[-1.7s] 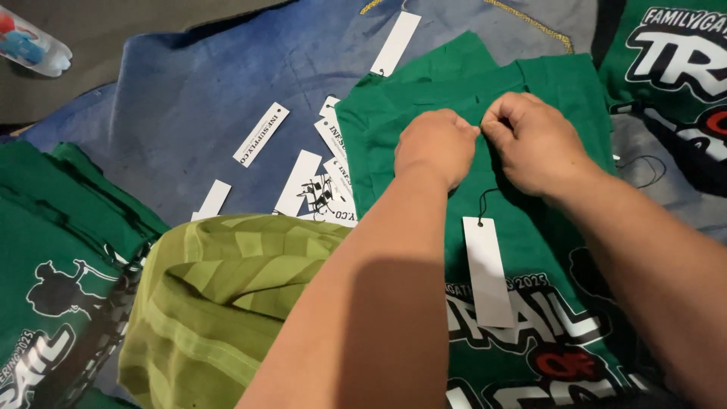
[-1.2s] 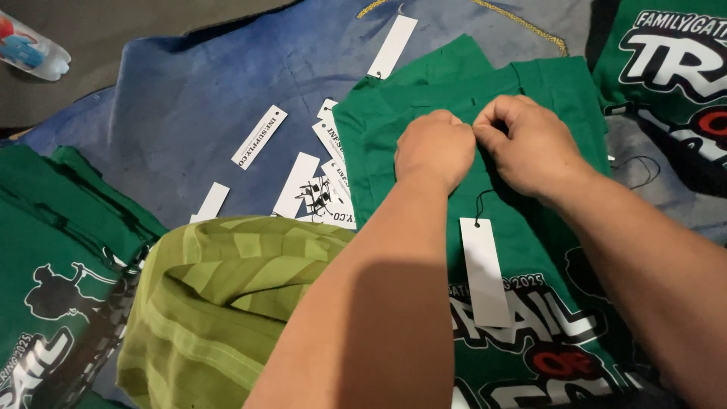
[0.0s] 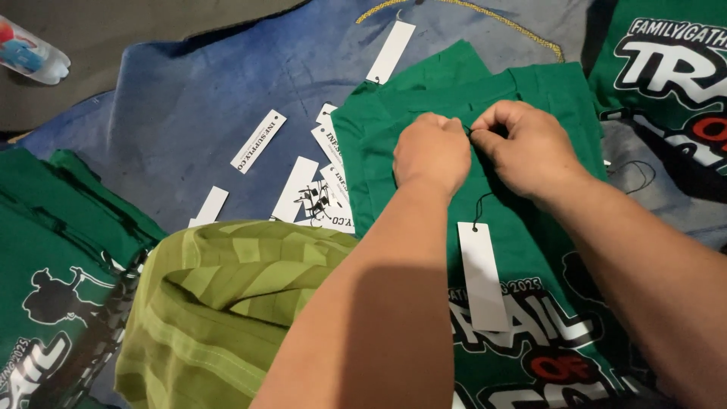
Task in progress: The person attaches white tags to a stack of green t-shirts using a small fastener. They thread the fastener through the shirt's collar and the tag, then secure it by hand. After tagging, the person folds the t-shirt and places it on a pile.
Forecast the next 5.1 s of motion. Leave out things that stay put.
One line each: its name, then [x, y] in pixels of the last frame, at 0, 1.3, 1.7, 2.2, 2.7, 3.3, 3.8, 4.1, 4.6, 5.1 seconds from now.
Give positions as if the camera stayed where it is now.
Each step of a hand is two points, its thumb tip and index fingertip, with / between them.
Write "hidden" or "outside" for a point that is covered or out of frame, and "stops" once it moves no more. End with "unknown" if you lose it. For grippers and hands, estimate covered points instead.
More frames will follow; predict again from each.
green printed t-shirt: [518, 254] [501, 267] [498, 261] [491, 256] [495, 260] [492, 262] [490, 264] [487, 264] [490, 260] [497, 259]
white hang tag with black string: [483, 276] [496, 182] [452, 177] [455, 174] [469, 160] [467, 149] [445, 156] [443, 153] [439, 149] [451, 166]
left hand: [451, 126]/[447, 133] [430, 189]/[436, 200] [426, 202]/[421, 185] [425, 197]/[435, 194] [420, 199]/[451, 193] [426, 198]/[436, 210] [431, 183]/[436, 200] [418, 197]/[427, 194] [430, 191]/[430, 186] [443, 219]/[440, 207]
right hand: [481, 139]/[479, 141] [473, 180]/[494, 171] [458, 182]/[477, 166] [451, 174]/[467, 184] [453, 172]/[473, 178] [463, 175]/[479, 171] [464, 177]/[466, 175] [465, 148]/[461, 112] [442, 172]/[426, 132] [470, 184]/[450, 158]

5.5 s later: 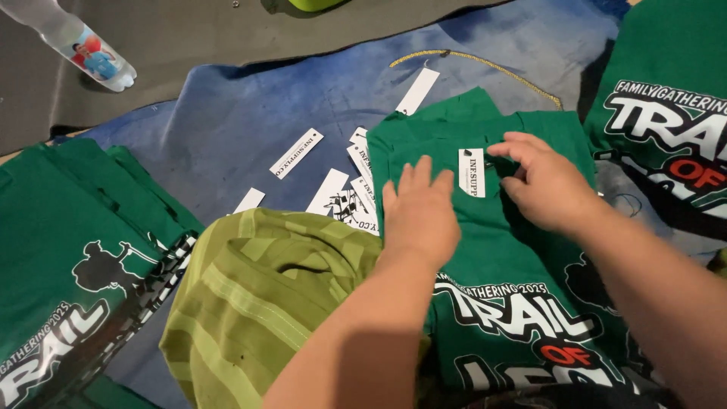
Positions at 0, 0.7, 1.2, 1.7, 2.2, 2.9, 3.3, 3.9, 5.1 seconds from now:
green printed t-shirt: [513, 264] [514, 265] [514, 263] [508, 257] [324, 225] [122, 339] [46, 286] stops
white hang tag with black string: [471, 175] [471, 175] [475, 171] [460, 169] [259, 119] [14, 278] outside stops
left hand: [439, 211]/[446, 176] [413, 166]/[412, 162] [424, 199]/[409, 200] [415, 203]/[415, 197] [173, 184]/[202, 146] outside outside [18, 311]/outside [309, 193]/[320, 195]
right hand: [511, 182]/[492, 153] [546, 183]/[538, 139] [579, 201]/[571, 188] [559, 214]/[550, 184] [357, 133]/[348, 94] [54, 291]/[24, 247] [16, 263]/outside [51, 320]/[25, 276] [341, 201]/[342, 198]

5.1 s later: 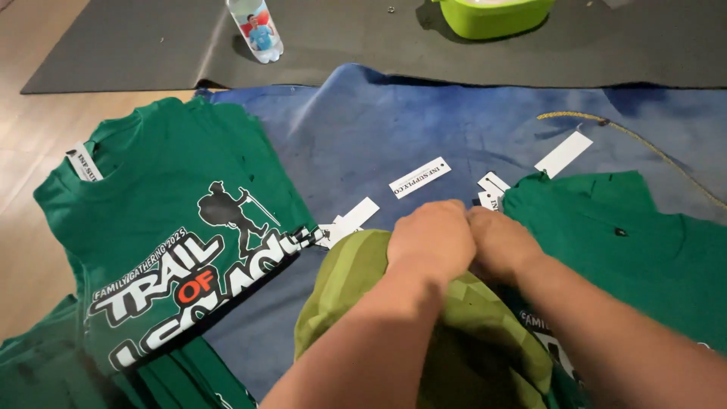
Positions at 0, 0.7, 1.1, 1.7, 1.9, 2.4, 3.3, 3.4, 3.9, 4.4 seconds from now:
white hang tag with black string: hidden hidden [462, 216] [466, 223] [487, 233] [579, 353] [581, 356] [593, 354] [595, 347] [539, 272]
left hand: [452, 227]/[455, 230] [452, 214]/[448, 215] [449, 220]/[443, 219] [453, 201]/[443, 204] [472, 205]/[470, 204] [591, 305]/[576, 305] [585, 324]/[589, 312] [599, 340]/[602, 329] [596, 327]/[589, 317] [530, 269]/[526, 259]
right hand: [463, 239]/[460, 235] [458, 219]/[461, 225] [462, 242]/[464, 247] [472, 224]/[467, 221] [498, 241]/[492, 238] [605, 291]/[595, 282] [617, 319]/[610, 314] [635, 308]/[626, 305] [638, 307]/[633, 317] outside

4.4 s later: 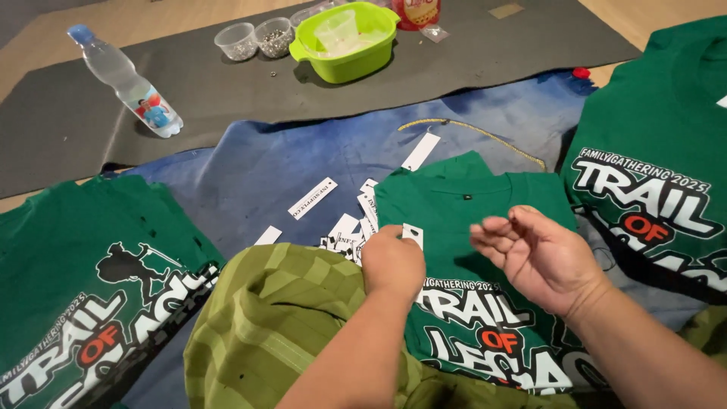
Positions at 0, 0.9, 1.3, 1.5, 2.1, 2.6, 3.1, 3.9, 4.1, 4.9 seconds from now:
green printed t-shirt: [477, 275] [477, 275] [477, 275] [477, 275] [477, 275] [477, 275] [477, 275] [477, 275] [477, 275] [494, 273]
white hang tag with black string: [412, 242] [447, 276] [468, 285] [495, 272] [490, 242] [462, 257] [493, 269] [525, 294] [530, 291] [538, 281]
left hand: [402, 241]/[403, 235] [433, 257]/[443, 256] [461, 288]/[461, 261] [456, 287]/[464, 270] [473, 276]/[449, 279] [455, 267]/[456, 271] [452, 261]/[455, 273] [496, 324]/[473, 312] [491, 384]/[472, 343] [523, 355]/[489, 310]
right hand: [520, 208]/[515, 215] [474, 237]/[471, 254] [474, 234]/[474, 251] [503, 221]/[503, 242] [463, 243]/[448, 251] [458, 239]/[437, 235] [498, 252]/[484, 210] [492, 259]/[488, 256] [501, 261]/[500, 260] [516, 249]/[515, 253]

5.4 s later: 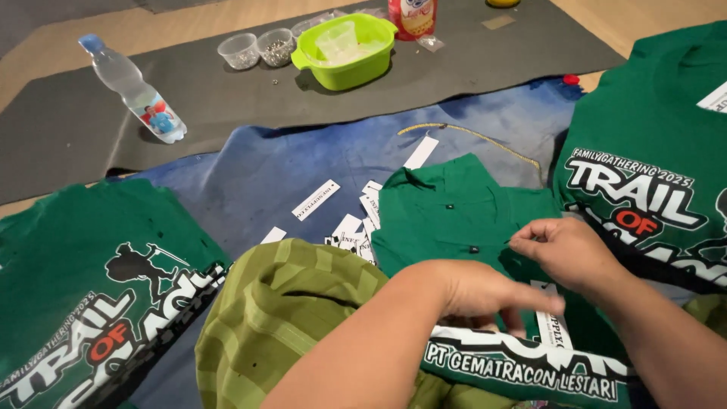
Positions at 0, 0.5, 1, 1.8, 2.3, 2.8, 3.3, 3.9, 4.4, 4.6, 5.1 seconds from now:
green printed t-shirt: [505, 312] [511, 320] [507, 316] [508, 316] [504, 313] [506, 313] [499, 314] [493, 305] [494, 317] stops
white hang tag with black string: [552, 320] [559, 340] [563, 332] [559, 332] [554, 330] [556, 324] [552, 330] [538, 308] [510, 287] [508, 288] [500, 273]
left hand: [556, 306]/[511, 342] [467, 248]/[472, 253] [474, 249]/[476, 247] [471, 246]/[475, 247] [469, 246]/[475, 248] [470, 248]/[477, 243] [473, 250]/[475, 241] [424, 209]/[430, 208] [443, 251]/[440, 258] [420, 260]/[426, 274] [433, 271]/[438, 286]
right hand: [520, 248]/[518, 253] [499, 256]/[498, 256] [503, 248]/[499, 243] [499, 256]/[494, 249] [494, 257]/[490, 250] [499, 258]/[496, 254] [489, 249]/[496, 255] [511, 228]/[502, 234] [505, 287]/[533, 294] [504, 296]/[521, 293] [499, 269]/[502, 272]

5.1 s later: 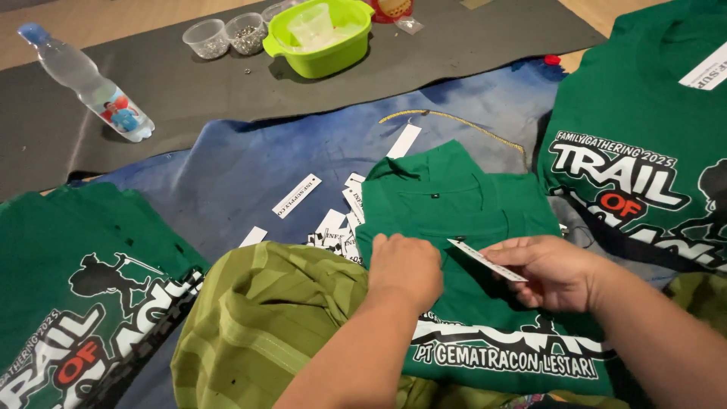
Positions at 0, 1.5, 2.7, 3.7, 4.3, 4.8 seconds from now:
white hang tag with black string: [487, 260] [488, 273] [475, 273] [476, 234] [470, 252] [470, 248]
left hand: [422, 262]/[427, 277] [440, 248]/[440, 261] [456, 255]/[452, 243] [449, 267]/[458, 276] [458, 255]/[456, 262] [406, 248]/[409, 215]
right hand: [487, 256]/[489, 259] [477, 251]/[474, 251] [478, 258]/[483, 265] [483, 233]/[484, 238] [477, 261]/[489, 274] [550, 247]/[529, 213]

